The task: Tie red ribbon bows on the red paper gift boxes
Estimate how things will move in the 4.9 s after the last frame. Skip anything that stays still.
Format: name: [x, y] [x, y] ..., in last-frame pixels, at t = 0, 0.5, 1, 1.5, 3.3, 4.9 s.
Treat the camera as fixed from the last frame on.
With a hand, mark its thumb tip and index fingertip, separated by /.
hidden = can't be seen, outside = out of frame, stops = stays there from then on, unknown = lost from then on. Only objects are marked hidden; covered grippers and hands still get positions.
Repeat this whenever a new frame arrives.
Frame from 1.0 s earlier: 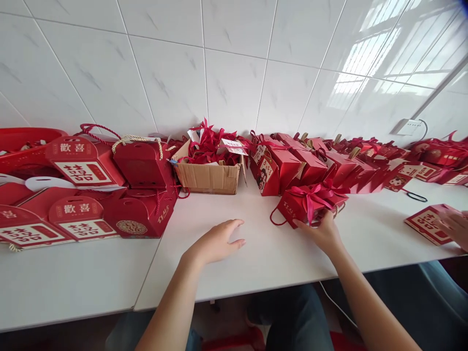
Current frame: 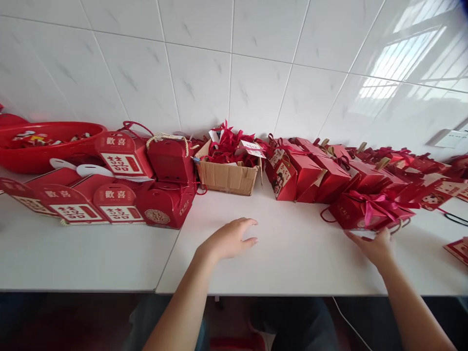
red gift box with gold rope handle: [170, 160] [170, 160] [161, 153] [234, 198] hidden [244, 205]
left hand: [257, 239]/[258, 225] [218, 201]/[219, 204] [217, 204]/[217, 211] [245, 270]/[260, 268] unknown
right hand: [345, 229]/[364, 228] [233, 187]/[237, 165] [165, 164]/[181, 124] [238, 213]/[260, 166] unknown

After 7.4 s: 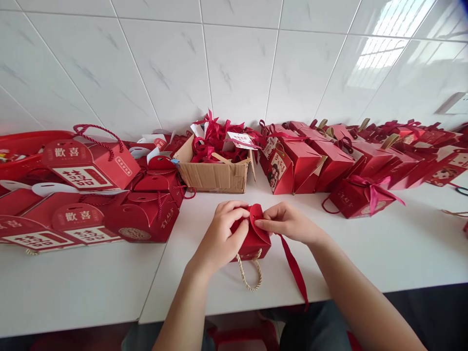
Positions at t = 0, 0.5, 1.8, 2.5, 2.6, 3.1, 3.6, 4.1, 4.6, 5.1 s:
red gift box with gold rope handle: [252, 234] [251, 234] [245, 235] [243, 250] [243, 250] [247, 237] [243, 233] [242, 236] stops
red satin ribbon: [291, 256] [289, 256] [206, 209] [214, 238] [214, 239] [270, 204] [289, 190] [272, 235] [274, 236] [276, 239]
left hand: [246, 219]/[256, 222] [248, 218]/[255, 223] [102, 209]/[99, 209] [175, 232]/[193, 232] [174, 236]/[193, 235] [231, 225]/[232, 215] [227, 219]/[224, 215] [210, 216]/[212, 206] [210, 218]/[213, 208] [212, 219]/[215, 209]
right hand: [256, 224]/[275, 235] [256, 222]/[266, 221] [253, 247]/[246, 202] [220, 208]/[205, 225] [220, 215]/[219, 237] [301, 132]/[293, 157] [359, 113]/[359, 119] [229, 205]/[241, 214] [229, 210]/[241, 214] [227, 214]/[237, 218]

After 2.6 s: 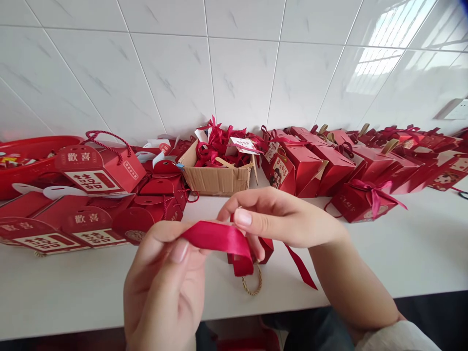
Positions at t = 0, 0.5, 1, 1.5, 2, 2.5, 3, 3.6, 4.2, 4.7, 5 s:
red gift box with gold rope handle: [256, 249] [253, 239] [248, 236] [247, 239] [248, 240] [247, 241] [247, 239] [257, 233] stops
red satin ribbon: [225, 239] [276, 206] [292, 194] [277, 238] [278, 239] [281, 242] [285, 247] [211, 215] [217, 219] [221, 215] [222, 214]
left hand: [188, 235]/[206, 235] [237, 227]/[238, 218] [232, 222]/[229, 218] [215, 219]/[217, 210] [216, 221]/[218, 211] [218, 221]/[221, 212] [223, 215]/[226, 224] [98, 210]/[107, 218] [83, 220]/[86, 231] [102, 200]/[115, 207] [133, 210]/[111, 192]
right hand: [232, 216]/[228, 237] [305, 140]/[298, 163] [359, 120]/[359, 126] [235, 208]/[246, 217] [234, 213]/[246, 217] [232, 217]/[242, 221] [230, 216]/[236, 225] [274, 202]/[275, 204] [285, 218]/[282, 218] [289, 210]/[283, 202] [294, 203]/[288, 199]

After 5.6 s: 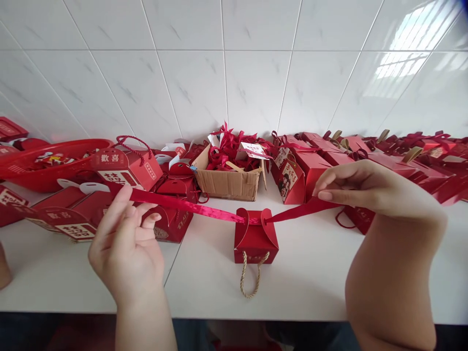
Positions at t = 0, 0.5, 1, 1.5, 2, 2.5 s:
red satin ribbon: [227, 215] [225, 210] [264, 174] [263, 166] stops
left hand: [144, 209]/[128, 189] [170, 172]/[143, 156] [257, 131]/[256, 122] [267, 138]/[275, 128] stops
right hand: [323, 198]/[321, 203] [322, 172]/[312, 167] [329, 135]/[334, 163] [336, 129]/[338, 160] [337, 128]/[347, 163] [338, 128]/[329, 156]

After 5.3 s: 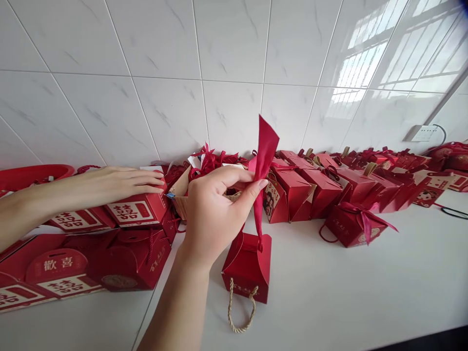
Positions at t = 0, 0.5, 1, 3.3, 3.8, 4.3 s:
left hand: [277, 190]/[270, 184] [270, 187]/[272, 184] [262, 185]/[264, 181] [255, 184]/[254, 181] stops

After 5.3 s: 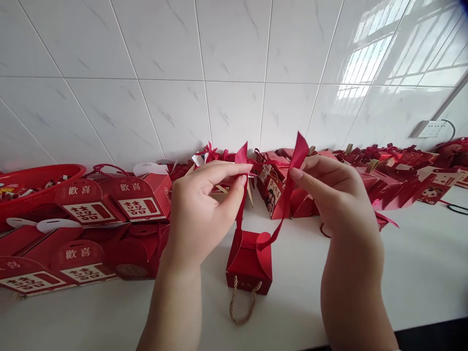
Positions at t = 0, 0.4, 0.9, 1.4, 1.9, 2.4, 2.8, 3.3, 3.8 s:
red satin ribbon: [282, 210] [237, 207] [232, 202] [232, 196] [234, 198] [235, 195] [241, 197] [265, 172] [266, 174]
left hand: [244, 179]/[255, 168] [236, 172]/[240, 155] [231, 172]/[228, 145] [235, 169]/[238, 158] [241, 168]/[221, 144] [240, 165]/[216, 143] [244, 167]/[241, 161] [262, 176]/[250, 145] [261, 176]/[257, 171]
right hand: [293, 171]/[294, 179] [283, 177]/[287, 186] [288, 167]/[290, 176] [279, 163]/[278, 169] [280, 162]/[280, 164] [282, 161]/[281, 165] [283, 159]/[283, 166] [267, 173]/[257, 174] [268, 171]/[256, 186]

